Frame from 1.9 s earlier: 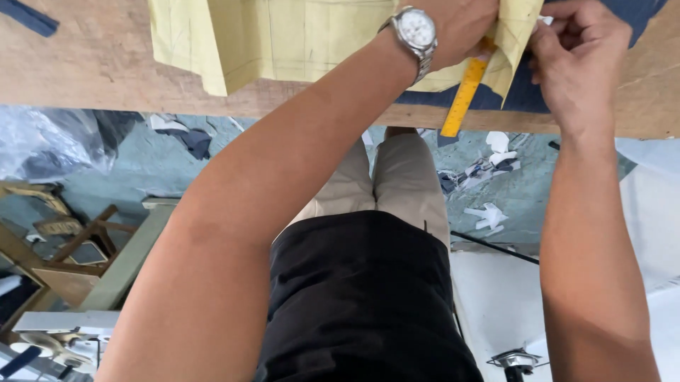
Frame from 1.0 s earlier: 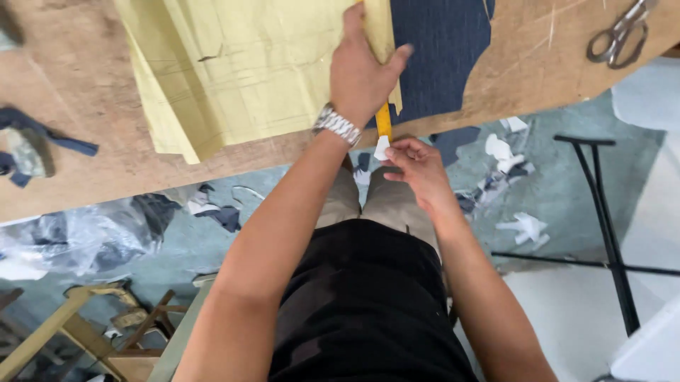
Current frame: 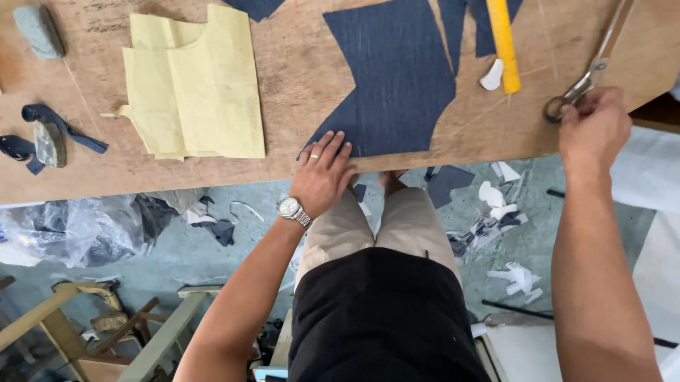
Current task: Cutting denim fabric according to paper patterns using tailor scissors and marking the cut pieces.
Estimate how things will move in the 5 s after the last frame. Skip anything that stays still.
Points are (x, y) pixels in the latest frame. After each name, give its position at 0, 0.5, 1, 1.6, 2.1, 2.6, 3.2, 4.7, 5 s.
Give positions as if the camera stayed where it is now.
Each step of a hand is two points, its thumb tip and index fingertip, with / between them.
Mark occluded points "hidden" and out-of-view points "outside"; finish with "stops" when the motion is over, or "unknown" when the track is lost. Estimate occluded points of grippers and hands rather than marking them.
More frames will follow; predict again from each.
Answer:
metal tailor scissors: (590, 74) (523, 151) (372, 190) (373, 192) (368, 175) (361, 140) (358, 117) (428, 86) (591, 69)
triangular denim scrap: hidden hidden hidden hidden hidden hidden hidden (344, 133) (212, 78)
left hand: (355, 167)/(350, 144) (352, 157)/(350, 153) (353, 153)/(354, 149) (352, 150)/(351, 150) (349, 153)/(348, 150) (347, 153)/(347, 150) (351, 74)/(347, 52) (345, 122)/(338, 72) (171, 81)/(172, 87)
right hand: (567, 107)/(589, 99) (500, 173)/(498, 186) (358, 224)/(370, 227) (361, 228)/(376, 239) (354, 208)/(368, 217) (346, 174)/(362, 189) (347, 155)/(355, 167) (409, 121)/(423, 134) (540, 91)/(572, 117)

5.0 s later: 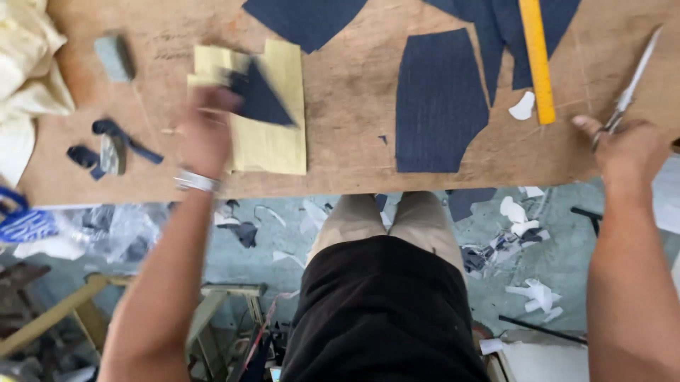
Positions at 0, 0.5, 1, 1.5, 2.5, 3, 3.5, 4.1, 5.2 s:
yellow paper pattern: (260, 133) (255, 107) (244, 106) (342, 100) (372, 96) (386, 93) (394, 81) (377, 83) (392, 87)
yellow ruler: (537, 53) (537, 53) (537, 53) (537, 53) (537, 53) (537, 53) (537, 53) (537, 53) (536, 132)
metal tailor scissors: (625, 101) (603, 111) (635, 80) stops
triangular denim scrap: (258, 95) (128, 17) stops
left hand: (226, 101)/(227, 106) (222, 132)/(203, 132) (315, 137)/(316, 123) (359, 132)/(355, 94) (398, 124)/(400, 84) (398, 128)/(401, 88) (423, 126)/(428, 87) (416, 124)/(415, 85) (435, 136)/(460, 120)
right hand: (571, 117)/(603, 143) (602, 108)/(605, 98) (433, 148)/(435, 133) (450, 121)/(462, 102) (485, 109)/(504, 102) (491, 113)/(512, 94) (489, 113)/(508, 96) (483, 116)/(501, 97) unknown

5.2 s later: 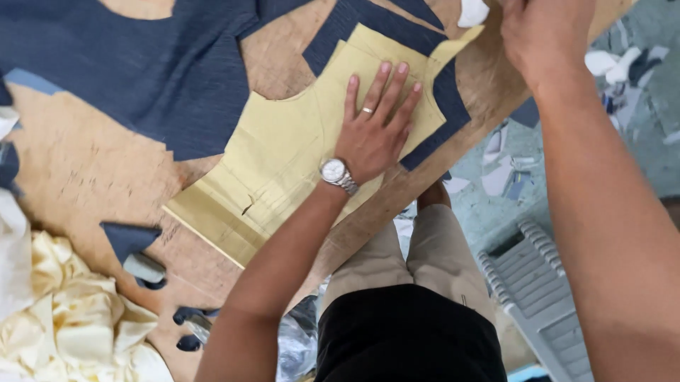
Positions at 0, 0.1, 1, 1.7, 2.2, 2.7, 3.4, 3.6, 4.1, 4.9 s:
yellow paper pattern: (313, 143) (290, 134) stops
yellow ruler: (509, 46) (509, 51) (430, 139) (432, 141) (433, 136) (441, 125) (411, 150) (412, 153) (423, 153) (417, 171)
white tailor's chalk: (472, 13) (472, 13) (472, 13) (472, 13) (472, 13) (469, 8) (492, 91) (491, 100) (434, 101) (394, 162)
left hand: (412, 117)/(421, 83) (413, 134)/(422, 94) (396, 155)/(415, 129) (406, 161)/(438, 137) (409, 151)/(439, 131) (415, 151)/(437, 132) (457, 134)/(413, 145) (459, 102)/(403, 149) (456, 95)/(405, 147) (453, 92)/(403, 147)

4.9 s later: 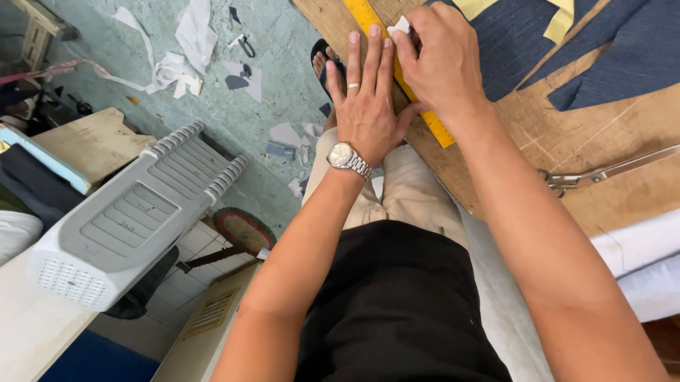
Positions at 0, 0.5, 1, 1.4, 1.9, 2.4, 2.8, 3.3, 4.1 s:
yellow paper pattern: (475, 6) (475, 6) outside outside outside stops
yellow ruler: (395, 58) (408, 83) (661, 84) outside outside outside outside outside hidden
white tailor's chalk: (399, 27) (446, 144) (537, 167) (668, 103) (668, 103) (668, 103) (668, 103) (668, 103) hidden
metal tailor scissors: (597, 177) (597, 177) (597, 177) (597, 177) (597, 177) (597, 177) (597, 177) (577, 189) (472, 228)
shaped denim panel: (501, 45) (501, 45) (501, 45) (501, 45) (457, 24) (435, 51) (427, 61) (435, 65) (438, 55)
left hand: (431, 98)/(388, 39) (428, 104)/(388, 37) outside outside outside outside outside (388, 111)/(422, 74) (433, 128)/(470, 105)
right hand: (398, 30)/(412, 33) (442, 143)/(453, 135) (521, 167)/(537, 151) (604, 129)/(638, 131) (398, 80)/(402, 108) (461, 117)/(487, 127) (515, 152)/(526, 161) (521, 187)/(536, 198) (427, 219)/(424, 215)

